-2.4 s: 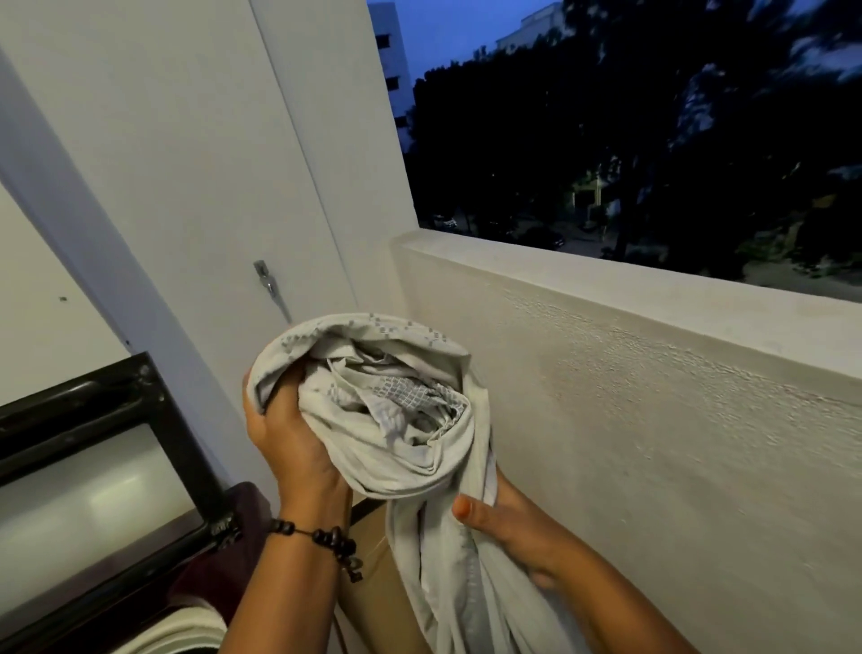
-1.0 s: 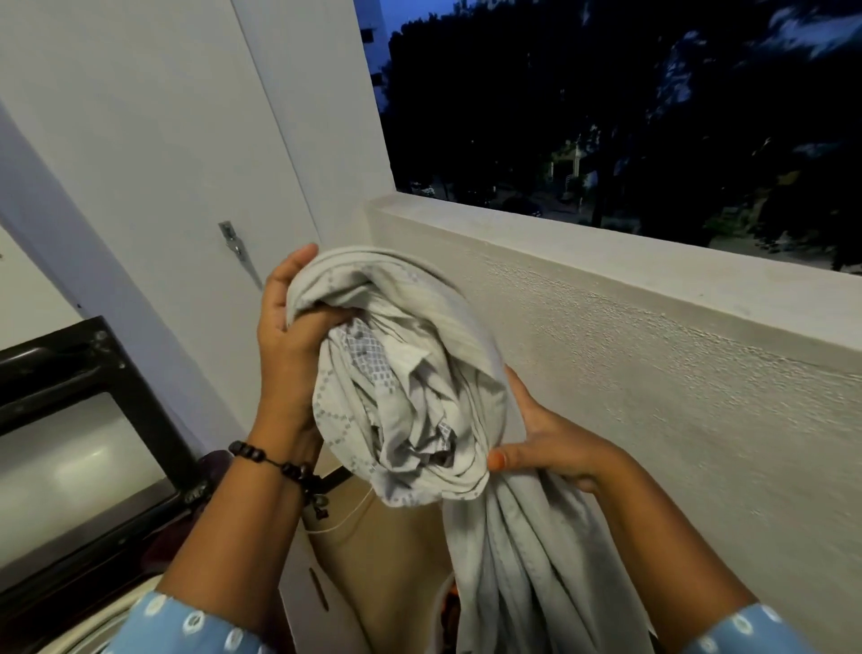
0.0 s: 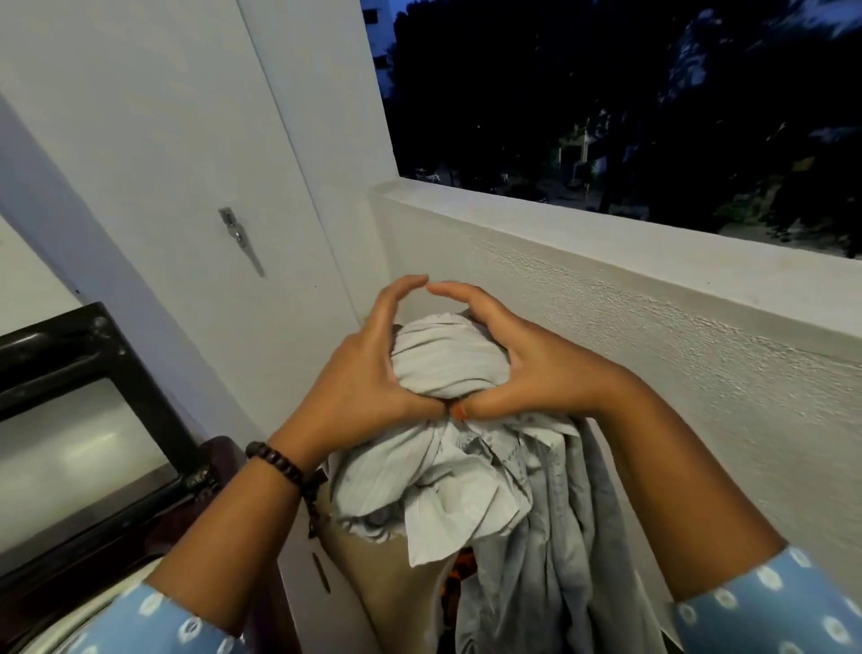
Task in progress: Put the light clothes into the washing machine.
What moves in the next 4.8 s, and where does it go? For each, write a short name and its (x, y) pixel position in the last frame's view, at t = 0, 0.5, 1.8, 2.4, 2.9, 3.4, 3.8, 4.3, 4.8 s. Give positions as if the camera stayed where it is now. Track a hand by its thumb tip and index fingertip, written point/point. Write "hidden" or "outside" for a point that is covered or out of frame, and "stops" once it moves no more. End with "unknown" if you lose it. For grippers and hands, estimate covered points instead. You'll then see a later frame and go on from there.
light gray patterned sheet: (458, 458) (416, 363) (447, 440) (435, 394) (465, 461) (430, 445) (407, 372) (446, 418) (467, 467)
left hand: (454, 410)/(433, 269) (331, 289)/(290, 257) (417, 364)/(394, 293) (355, 336)/(338, 309) (445, 499)/(404, 290) (383, 371)/(332, 288) (272, 315)/(225, 272) (348, 389)/(277, 257) (469, 392)/(426, 272)
right hand: (456, 414)/(430, 285) (473, 434)/(472, 323) (497, 431)/(495, 303) (486, 394)/(492, 331) (453, 420)/(435, 349) (497, 423)/(497, 300) (493, 444)/(467, 364) (479, 359)/(493, 291) (443, 394)/(449, 301)

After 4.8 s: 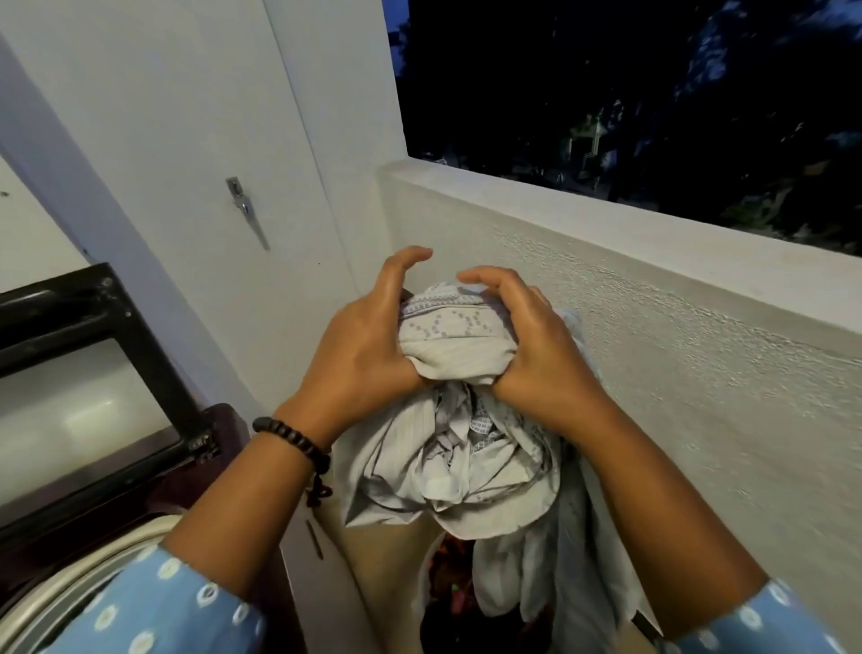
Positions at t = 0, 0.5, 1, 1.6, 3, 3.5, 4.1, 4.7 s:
light gray patterned sheet: (465, 432) (441, 346) (458, 353) (481, 414) (482, 398) (463, 361) (473, 357) (498, 401)
left hand: (470, 360)/(435, 242) (350, 262)/(303, 218) (395, 348)/(316, 209) (460, 365)/(451, 247) (485, 391)/(432, 202) (380, 280)/(277, 202) (404, 395)/(300, 266) (468, 366)/(436, 294)
right hand: (445, 363)/(455, 272) (533, 420)/(530, 313) (517, 335)/(549, 264) (489, 354)/(487, 276) (481, 366)/(496, 262) (610, 384)/(582, 269) (546, 332)/(568, 280) (499, 361)/(511, 278)

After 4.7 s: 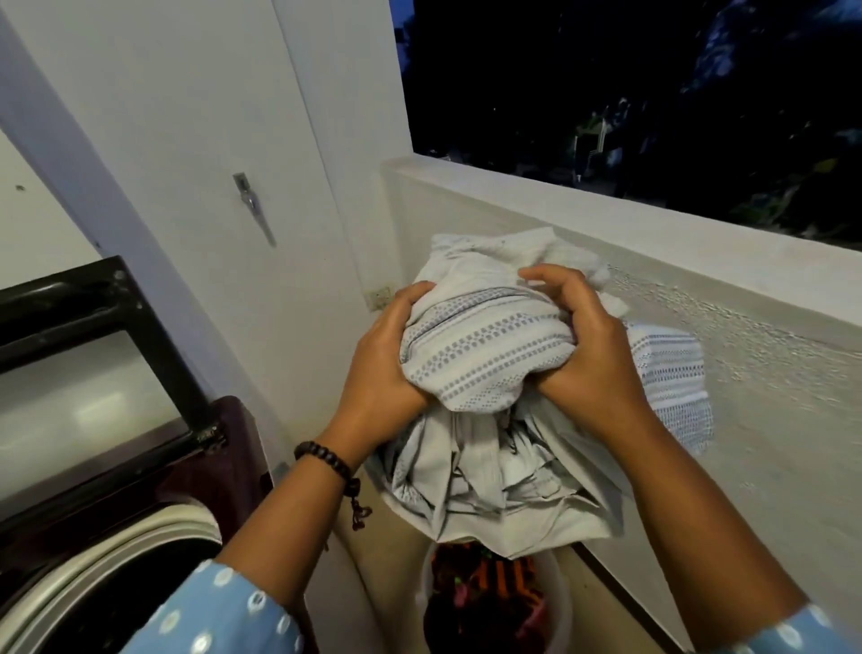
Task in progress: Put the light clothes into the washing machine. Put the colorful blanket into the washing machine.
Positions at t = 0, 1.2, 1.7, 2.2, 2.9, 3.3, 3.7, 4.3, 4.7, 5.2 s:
light gray patterned sheet: (505, 391) (337, 388) outside outside outside outside outside outside outside outside
left hand: (475, 356)/(444, 285) (246, 451)/(186, 327) outside outside outside/(37, 627) outside/(99, 642) outside/(113, 650) outside/(120, 637) outside/(119, 609) (200, 583)/(189, 496)
right hand: (506, 352)/(518, 270) (407, 362)/(423, 306) (55, 421)/(26, 356) outside (101, 644)/(116, 563) (150, 646)/(173, 593) outside/(201, 635) outside/(149, 621) outside/(128, 606) (187, 584)/(197, 501)

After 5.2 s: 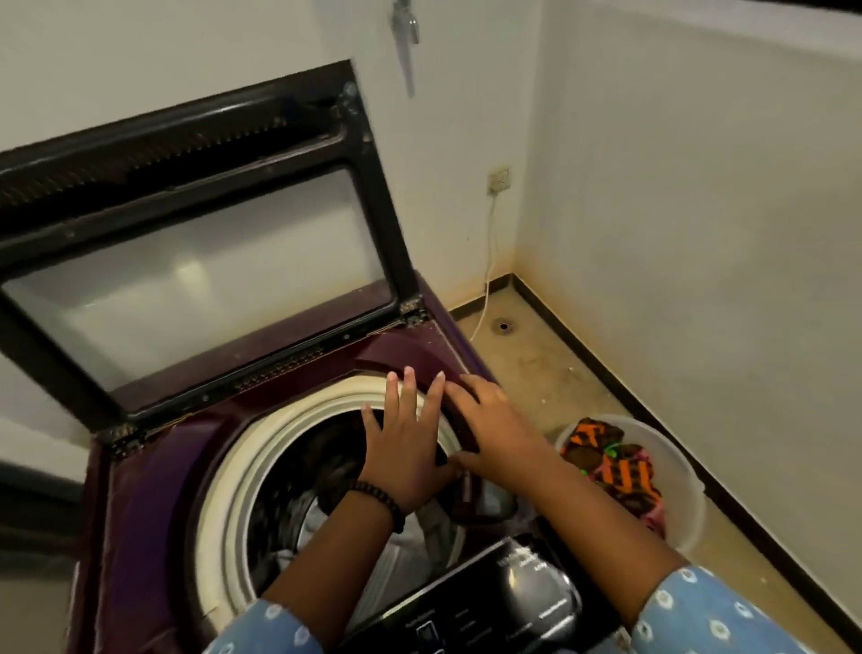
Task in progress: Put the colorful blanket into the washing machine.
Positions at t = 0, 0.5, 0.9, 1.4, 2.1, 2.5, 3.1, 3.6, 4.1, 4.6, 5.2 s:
brown, pink and orange blanket: (620, 472) (620, 472) (620, 472) (620, 472) (609, 490) (632, 470) (712, 428) (840, 382) outside outside outside
left hand: (462, 457)/(437, 369) (644, 478)/(652, 397) (640, 479)/(641, 422) (617, 498)/(611, 463) (605, 489)/(604, 472) (627, 480)/(625, 470) (708, 432)/(704, 432) outside outside outside (712, 312)/(716, 325)
right hand: (448, 456)/(443, 375) (626, 461)/(641, 408) (652, 495)/(660, 462) (630, 508)/(629, 493) (621, 488)/(621, 478) (634, 477)/(631, 472) (708, 444)/(701, 418) (788, 413)/(810, 372) outside outside outside

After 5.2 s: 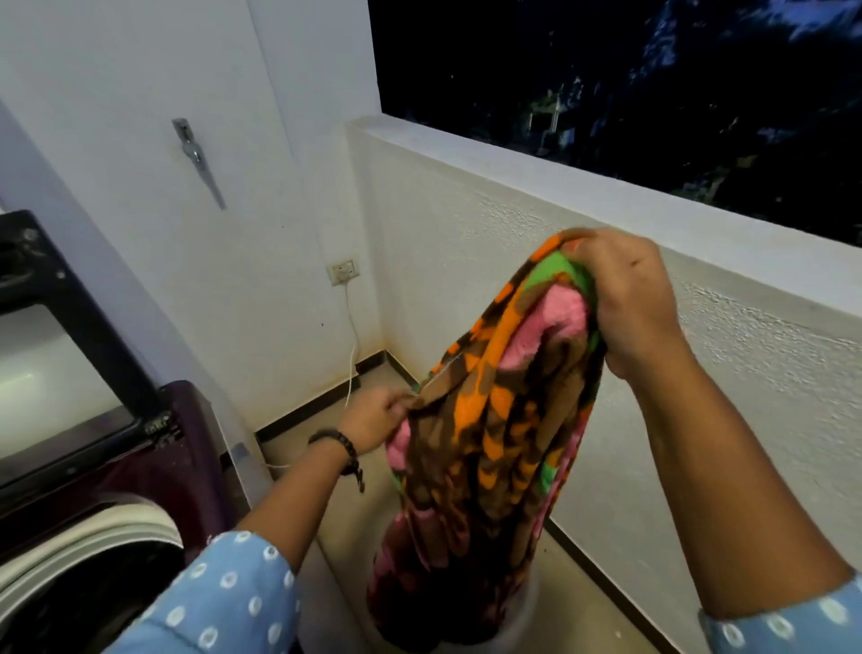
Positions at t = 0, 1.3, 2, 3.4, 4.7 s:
brown, pink and orange blanket: (485, 445) (475, 491) (498, 481) (502, 481) (474, 471)
left hand: (408, 404)/(413, 416) (378, 363)/(371, 384) (434, 377)/(435, 373) (487, 325)/(503, 324) (489, 314)/(495, 292)
right hand: (561, 242)/(554, 280) (513, 281)/(510, 243) (520, 275)/(500, 278) (509, 295)/(502, 256) (461, 363)/(468, 267)

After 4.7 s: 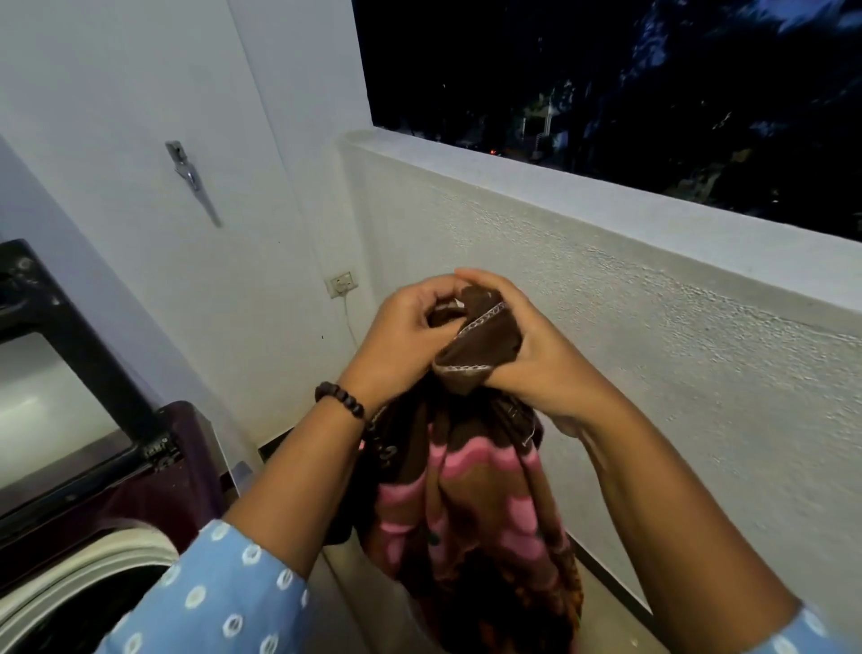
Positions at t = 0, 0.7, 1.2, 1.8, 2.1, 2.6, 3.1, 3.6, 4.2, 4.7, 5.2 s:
brown, pink and orange blanket: (471, 485) (528, 423) (469, 470) (539, 413) (519, 426) (471, 462) (517, 427) (485, 464) (459, 464) (459, 518) (371, 472)
left hand: (479, 325)/(485, 302) (426, 422)/(424, 407) (467, 323)/(487, 304) (381, 406)/(397, 399) (389, 324)/(394, 340) (435, 355)/(466, 317) (367, 344)/(390, 336) (495, 389)/(488, 311) (419, 359)/(394, 324) (424, 489)/(430, 325) (313, 422)/(334, 370)
right hand: (453, 376)/(456, 279) (583, 233)/(599, 200) (451, 376)/(450, 292) (592, 231)/(624, 179) (583, 242)/(607, 187) (463, 358)/(461, 309) (549, 285)/(560, 239) (444, 342)/(463, 229) (413, 417)/(418, 352) (385, 459)/(374, 420) (374, 491)/(362, 388)

